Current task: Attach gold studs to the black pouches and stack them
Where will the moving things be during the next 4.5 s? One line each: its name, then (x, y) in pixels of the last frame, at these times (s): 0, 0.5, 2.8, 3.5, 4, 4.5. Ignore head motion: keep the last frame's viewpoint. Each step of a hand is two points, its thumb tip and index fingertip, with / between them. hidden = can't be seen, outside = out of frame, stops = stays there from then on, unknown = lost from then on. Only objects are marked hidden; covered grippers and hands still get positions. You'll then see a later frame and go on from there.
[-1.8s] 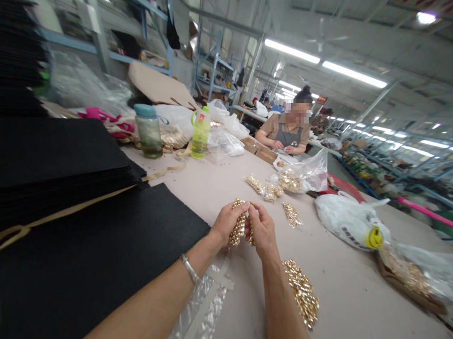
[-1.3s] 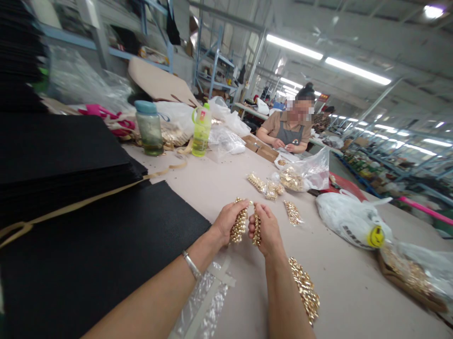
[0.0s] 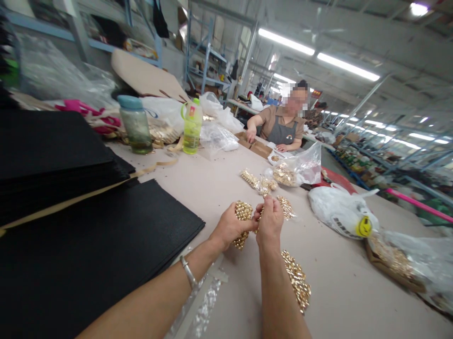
bunch of gold studs: (242, 223) (241, 224) (238, 220) (224, 204) (220, 203) (234, 213)
long strip of gold studs: (260, 219) (261, 218) (253, 216) hidden hidden (257, 228)
left hand: (259, 226)/(248, 211) (256, 227)/(247, 213) (253, 211)/(245, 210) (217, 181)/(226, 191) (208, 178)/(220, 192) unknown
right hand: (268, 195)/(265, 204) (273, 197)/(269, 203) (260, 209)/(260, 206) (237, 213)/(237, 206) (233, 214)/(231, 216) (235, 202)/(238, 200)

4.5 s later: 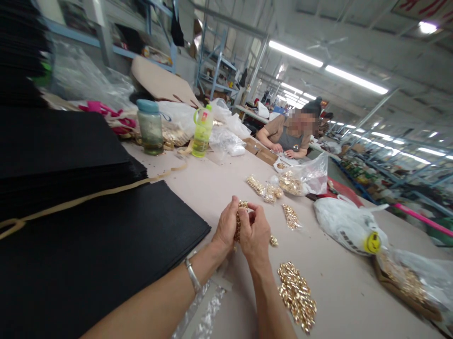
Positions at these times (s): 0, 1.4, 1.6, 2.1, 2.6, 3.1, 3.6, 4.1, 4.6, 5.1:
right hand: (243, 208)/(245, 207) (240, 212)/(240, 206) (244, 212)/(238, 209) (244, 211)/(241, 211) (250, 210)/(245, 217) (243, 211)/(243, 212) (255, 207)/(252, 216) (247, 213)/(248, 204) (243, 209)/(243, 205) (247, 209)/(242, 207)

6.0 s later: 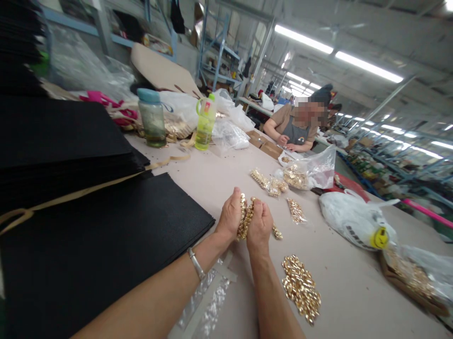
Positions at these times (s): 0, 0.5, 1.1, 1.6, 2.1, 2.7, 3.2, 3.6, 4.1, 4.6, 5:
bunch of gold studs: (245, 217) (246, 202) (236, 202) (239, 204) (255, 220) (261, 212) (259, 214) (258, 216) (256, 218) (259, 210) (259, 211)
strip of gold studs: hidden hidden (260, 207) (250, 185) (253, 190) stops
left hand: (238, 188)/(244, 206) (243, 192)/(246, 200) (228, 183)/(242, 190) (236, 185)/(241, 193) (252, 199)/(253, 207) (266, 208)/(265, 211) (253, 199)/(254, 209) (253, 200)/(254, 210) (249, 200)/(253, 208) (263, 207)/(259, 212) (256, 205)/(257, 212)
right hand: (258, 201)/(250, 209) (252, 202)/(249, 211) (264, 190)/(258, 198) (250, 182)/(247, 186) (266, 201)/(254, 200) (275, 198)/(260, 195) (258, 200)/(251, 205) (261, 201)/(251, 211) (269, 202)/(256, 203) (269, 201)/(258, 210) (267, 201)/(256, 213)

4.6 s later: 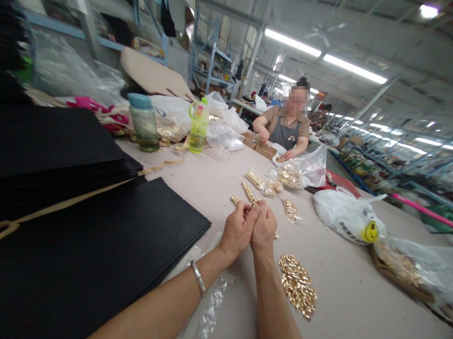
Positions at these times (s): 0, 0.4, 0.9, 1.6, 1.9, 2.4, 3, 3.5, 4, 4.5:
bunch of gold studs: (253, 211) (253, 213) (250, 214) (248, 218) (247, 213) (240, 217) (229, 209) (229, 208) (228, 204) (225, 180)
strip of gold studs: hidden hidden hidden hidden hidden (259, 220) (268, 195) (273, 203) stops
left hand: (257, 208)/(254, 213) (251, 206)/(252, 213) (247, 204)/(251, 210) (240, 202)/(243, 209) (243, 204)/(243, 209) (234, 196)/(239, 203) (225, 191)/(232, 193) (225, 189)/(236, 189) (223, 188)/(229, 194) (216, 193)/(222, 197)
right hand: (263, 202)/(253, 211) (261, 202)/(252, 214) (256, 203)/(247, 212) (256, 203)/(245, 209) (261, 204)/(250, 210) (272, 203)/(264, 203) (266, 194)/(266, 193) (229, 203)/(226, 208) (231, 194)/(226, 200) (225, 177)/(227, 175)

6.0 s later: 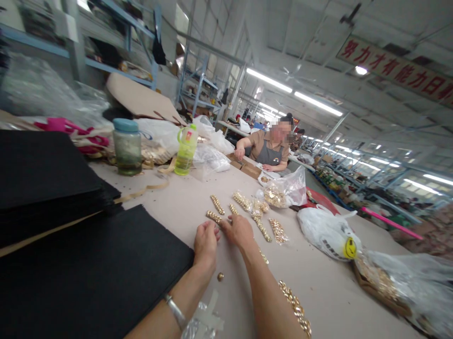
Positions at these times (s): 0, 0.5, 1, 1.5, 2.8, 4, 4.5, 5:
long strip of gold studs: (264, 257) (260, 252) (257, 247) (257, 260) hidden (263, 273) (271, 268) (291, 273)
left hand: (212, 223)/(213, 224) (220, 224)/(223, 226) (240, 229)/(239, 230) (250, 238)/(245, 241) (244, 237)/(243, 239) (249, 237)/(241, 235) (258, 249)/(246, 231) (275, 287)/(273, 282)
right hand: (221, 220)/(227, 217) (244, 232)/(249, 229) (250, 231)/(243, 238) (249, 238)/(244, 233) (250, 237)/(241, 243) (282, 240)/(273, 246) (294, 240)/(286, 246) (306, 238)/(300, 242)

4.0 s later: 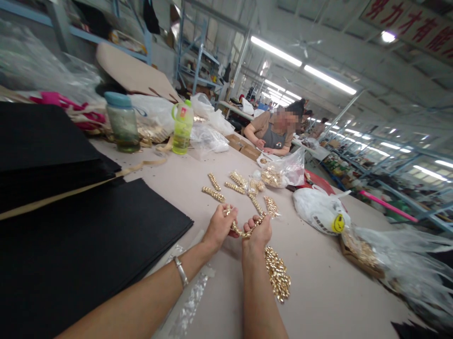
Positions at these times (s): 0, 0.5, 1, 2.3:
long strip of gold studs: (244, 233) (251, 229) (268, 233) (212, 205)
left hand: (239, 208)/(233, 208) (246, 218)/(238, 204) (258, 247)/(258, 245) (216, 185)/(223, 193)
right hand: (270, 213)/(262, 218) (281, 213)/(274, 217) (292, 210)/(286, 214) (239, 207)/(241, 200)

